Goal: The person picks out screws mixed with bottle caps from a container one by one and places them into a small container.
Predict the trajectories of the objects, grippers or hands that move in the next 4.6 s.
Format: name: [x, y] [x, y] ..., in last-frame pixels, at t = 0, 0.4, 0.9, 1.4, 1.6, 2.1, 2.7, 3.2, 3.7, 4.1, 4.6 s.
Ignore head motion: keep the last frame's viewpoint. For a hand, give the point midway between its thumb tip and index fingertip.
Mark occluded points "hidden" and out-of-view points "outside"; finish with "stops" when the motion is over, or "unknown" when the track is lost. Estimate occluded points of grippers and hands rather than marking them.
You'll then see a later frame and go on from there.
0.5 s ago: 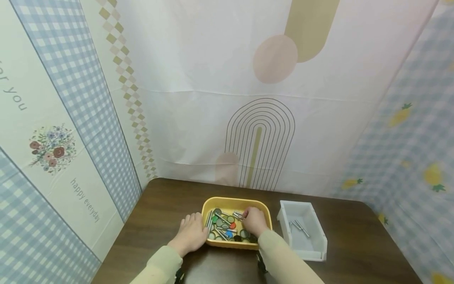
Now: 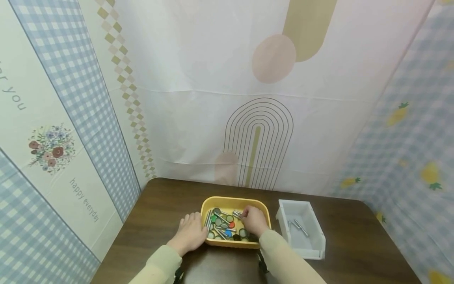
silver metal screw: hidden [244, 214] [245, 213] [253, 204] [259, 203] [279, 203] [291, 214] [290, 219] [289, 219] [289, 222] [289, 226]
right hand: [244, 218] [246, 214] [245, 213] [254, 205] [259, 203] [282, 203] [294, 215] [293, 220] [292, 221] [292, 221] [293, 215]

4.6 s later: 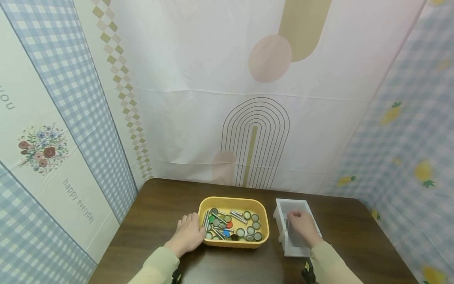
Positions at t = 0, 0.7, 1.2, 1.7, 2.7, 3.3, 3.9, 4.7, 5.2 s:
silver metal screw: [238, 218] [238, 218] [238, 218] [238, 218] [234, 216] [235, 216] [240, 213] [255, 204] [265, 202]
right hand: [291, 214] [255, 202] [236, 214] [238, 219] [242, 221] [243, 225] [246, 218] [258, 209] [267, 206]

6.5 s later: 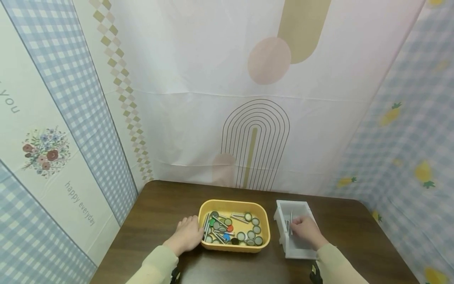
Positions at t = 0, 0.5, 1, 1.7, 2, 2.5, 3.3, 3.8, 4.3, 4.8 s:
silver metal screw: [292, 218] [291, 223] [291, 226] stops
right hand: [294, 227] [294, 232] [297, 235] [295, 223] [290, 215] [262, 204] [238, 219] stops

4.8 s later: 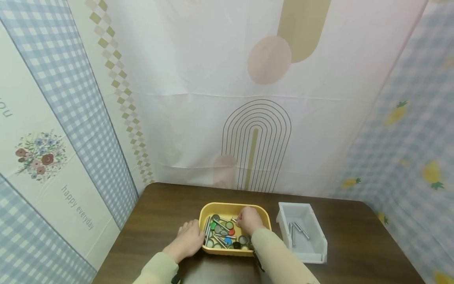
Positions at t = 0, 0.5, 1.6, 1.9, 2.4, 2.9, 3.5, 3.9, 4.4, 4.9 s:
silver metal screw: [236, 221] [235, 221] [235, 221] [234, 221] [240, 210] [258, 207] [292, 206] [293, 221] [293, 227] [293, 230]
right hand: [241, 223] [242, 223] [241, 222] [240, 222] [243, 214] [259, 206] [292, 204] [297, 225] [300, 232] [299, 233]

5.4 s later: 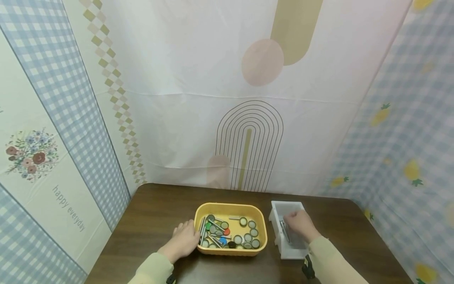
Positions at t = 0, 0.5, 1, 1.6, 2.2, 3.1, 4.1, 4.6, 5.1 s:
silver metal screw: [234, 219] [234, 219] [234, 219] [234, 219] [228, 223] [229, 223] [231, 220] [234, 219] [244, 212]
right hand: [288, 220] [268, 200] [239, 211] [234, 220] [233, 225] [236, 223] [235, 223] [237, 222] [245, 213]

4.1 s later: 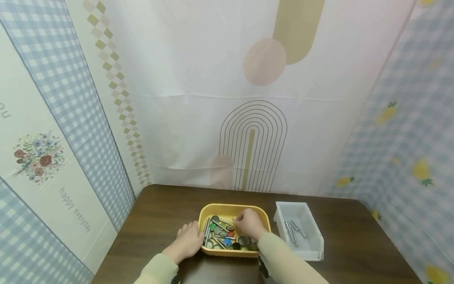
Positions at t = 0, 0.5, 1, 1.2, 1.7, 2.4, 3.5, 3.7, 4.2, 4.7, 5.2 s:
silver metal screw: [235, 221] [239, 220] [248, 212] [254, 209] [276, 203] [290, 216] [290, 228] stops
right hand: [240, 224] [241, 222] [249, 213] [255, 210] [277, 203] [293, 219] [294, 222] [293, 221] [278, 205] [248, 207] [226, 221]

